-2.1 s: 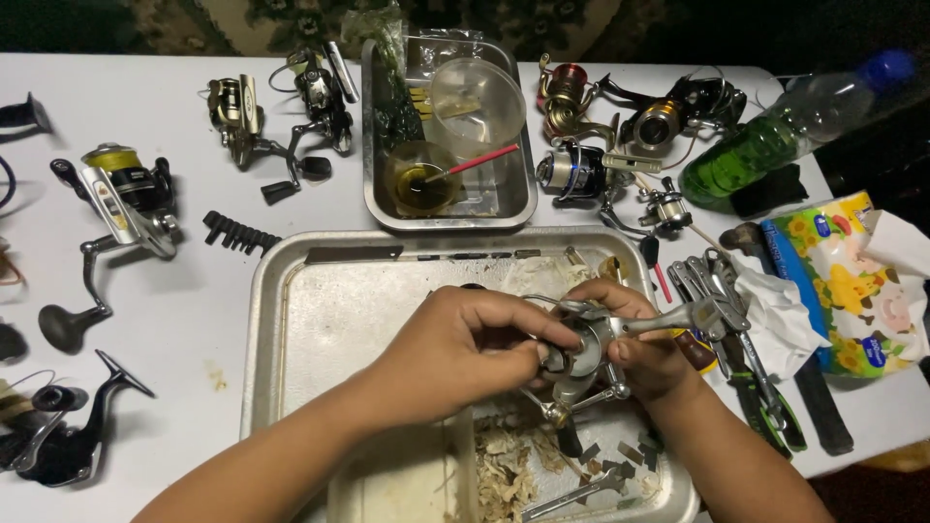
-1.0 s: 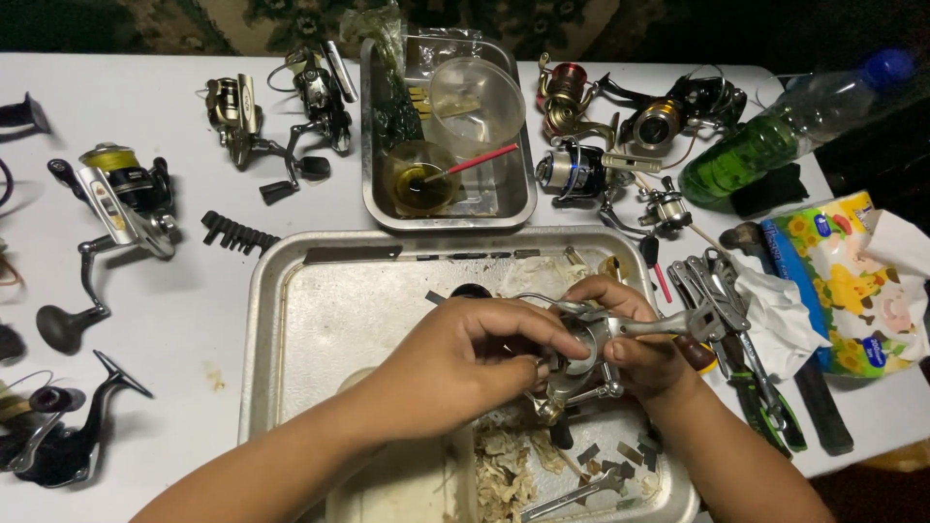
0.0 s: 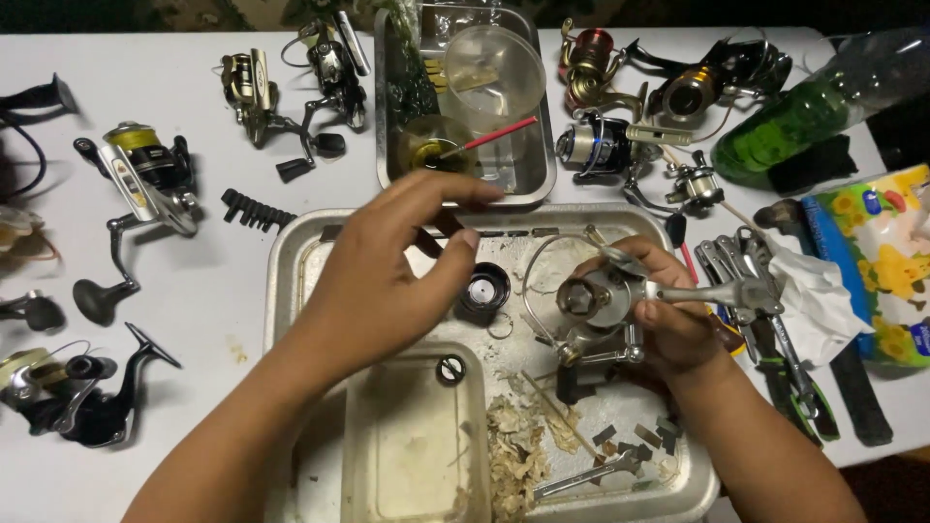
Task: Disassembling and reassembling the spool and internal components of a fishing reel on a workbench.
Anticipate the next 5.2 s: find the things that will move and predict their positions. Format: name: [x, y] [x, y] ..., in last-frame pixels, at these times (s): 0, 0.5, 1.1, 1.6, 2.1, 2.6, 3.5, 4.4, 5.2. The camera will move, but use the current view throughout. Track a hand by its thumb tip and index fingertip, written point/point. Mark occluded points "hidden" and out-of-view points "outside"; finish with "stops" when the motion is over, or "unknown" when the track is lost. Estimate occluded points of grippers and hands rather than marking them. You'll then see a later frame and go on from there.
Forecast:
silver spinning reel body: [622, 301] [625, 284] [632, 278] [640, 274] [639, 278] [605, 306] [565, 320] [540, 344] [542, 338]
black and silver spool with green line: [482, 289] [484, 289] [494, 308] [514, 369] [515, 365] [464, 330] [452, 337] stops
left hand: [469, 241]/[501, 195] [486, 333]/[486, 266] [495, 354]/[507, 277] [507, 402]/[507, 367] [509, 398]/[512, 356] [470, 379]/[480, 300] [463, 381]/[470, 312] [465, 383]/[471, 313] [468, 376]/[465, 307]
right hand: [639, 310]/[613, 260] [657, 299]/[628, 243] [659, 292]/[633, 235] [663, 289]/[644, 232] [661, 295]/[642, 239] [615, 323]/[602, 266] [554, 354]/[542, 291] [536, 368]/[523, 320] [528, 368]/[521, 306]

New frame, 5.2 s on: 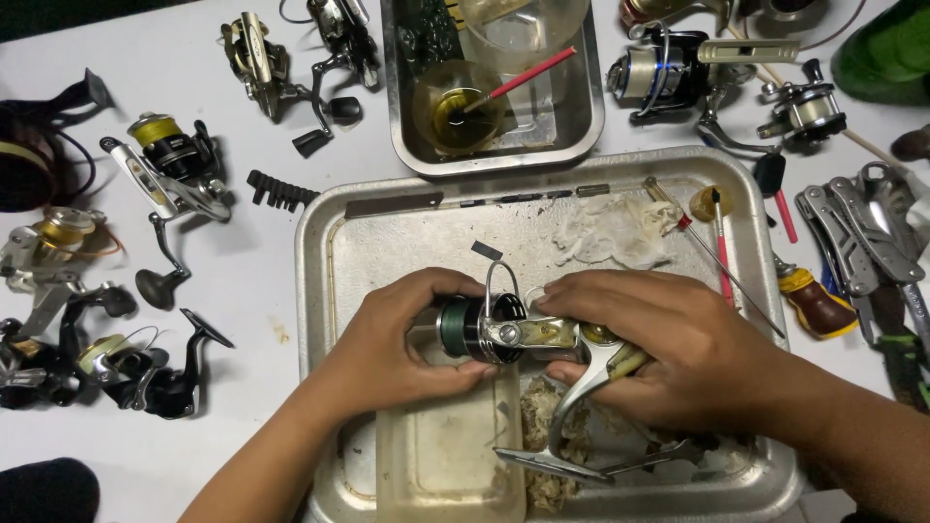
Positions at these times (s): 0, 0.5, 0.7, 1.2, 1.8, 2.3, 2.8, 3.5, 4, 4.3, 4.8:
silver spinning reel body: [570, 340] [568, 341] [569, 353] [564, 355] [573, 356] [574, 337] [575, 347] [585, 339] [616, 318] [618, 324] [768, 261]
black and silver spool with green line: [474, 327] [472, 327] [470, 330] [474, 332] [472, 327] [474, 330] [473, 326] [470, 317] [481, 317] [483, 321] [545, 343]
left hand: [491, 373]/[486, 296] [486, 371]/[487, 294] [488, 379]/[488, 296] [473, 376]/[490, 297] [484, 366]/[490, 299] [484, 365]/[490, 301] [483, 365]/[483, 297] [477, 363]/[468, 287] [478, 368]/[467, 271] [483, 370]/[492, 276] [534, 380]/[536, 346]
right hand: [554, 373]/[543, 303] [553, 379]/[553, 300] [553, 395]/[552, 321] [582, 389]/[549, 368] [548, 398]/[559, 322] [555, 379]/[562, 296] [547, 390]/[567, 311] [556, 383]/[579, 305] [599, 353]/[606, 280] [608, 360]/[609, 283] [783, 297]/[824, 224]

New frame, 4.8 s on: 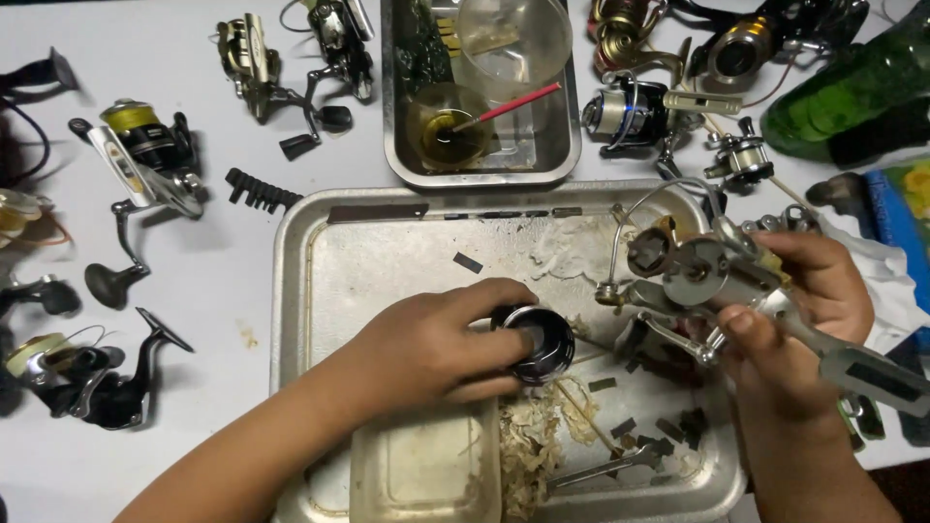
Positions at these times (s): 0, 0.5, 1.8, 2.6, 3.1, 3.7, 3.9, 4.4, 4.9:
silver spinning reel body: [722, 276] [698, 291] [701, 292] [643, 350] [601, 354] [578, 354] [573, 355] [566, 359] [563, 357]
black and silver spool with green line: [533, 343] [531, 354] [536, 355] [511, 338] [505, 338] [499, 330] [498, 329] stops
left hand: [522, 378]/[526, 345] [531, 390]/[503, 357] [525, 387]/[529, 338] [510, 389]/[517, 312] [518, 379]/[513, 305] [513, 369]/[497, 288] [517, 376]/[497, 288] [517, 369]/[490, 292] [514, 362]/[489, 283]
right hand: [736, 306]/[766, 246] [711, 317]/[740, 252] [699, 314]/[739, 255] [639, 420]/[635, 326] [632, 400]/[588, 322] [616, 394]/[575, 317] [605, 393]/[565, 318] [586, 402]/[557, 322] [587, 402]/[550, 327]

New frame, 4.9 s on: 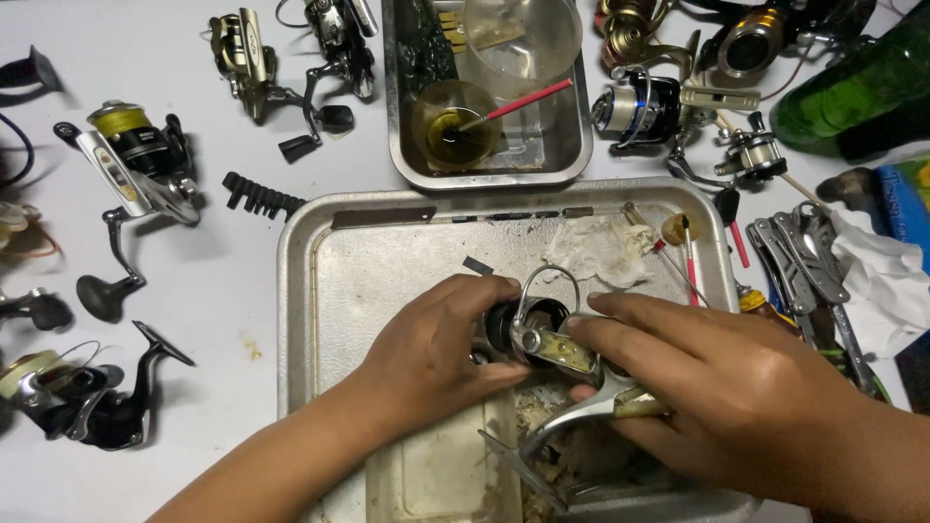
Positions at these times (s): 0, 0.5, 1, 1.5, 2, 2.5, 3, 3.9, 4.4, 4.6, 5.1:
silver spinning reel body: [587, 366] [587, 365] [585, 313] [576, 288] [574, 292] [570, 315] [562, 323] [586, 308] [587, 291] [603, 274] [621, 260]
black and silver spool with green line: [513, 331] [511, 329] [495, 326] [510, 323] [505, 321] [500, 328] [492, 329] [500, 328] [489, 328] [493, 327] [509, 327]
left hand: [532, 370]/[506, 290] [532, 368]/[504, 290] [526, 383]/[491, 276] [523, 374]/[485, 261] [520, 374]/[479, 259] [522, 374]/[458, 238] [516, 376]/[450, 222] [517, 378]/[459, 234] [523, 385]/[458, 224] [528, 374]/[473, 219] [527, 378]/[472, 224]
right hand: [612, 411]/[574, 335] [619, 395]/[575, 331] [591, 359]/[569, 288] [577, 324]/[562, 257] [575, 337]/[552, 267] [568, 352]/[541, 286] [581, 355]/[535, 287] [605, 344]/[562, 282] [598, 332]/[558, 259] [609, 306]/[566, 241] [628, 277]/[584, 219]

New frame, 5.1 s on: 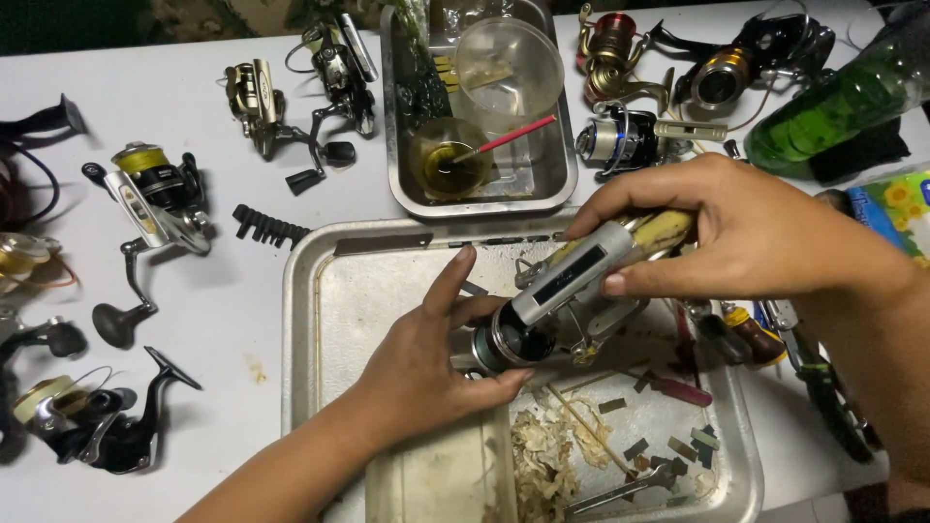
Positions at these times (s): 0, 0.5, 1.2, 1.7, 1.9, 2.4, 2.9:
silver spinning reel body: [603, 273] [602, 264] [618, 264] [640, 265] [647, 268] [618, 295] [588, 310]
left hand: [522, 388]/[468, 243] [524, 385]/[470, 247] [523, 385]/[468, 244] [518, 379]/[482, 252] [518, 378]/[501, 270] [515, 378]/[497, 256] [521, 374]/[473, 235]
right hand: [610, 288]/[569, 237] [610, 277]/[571, 229] [630, 272]/[592, 219] [659, 273]/[630, 223] [668, 279]/[636, 223] [625, 323]/[606, 253] [597, 337]/[569, 274]

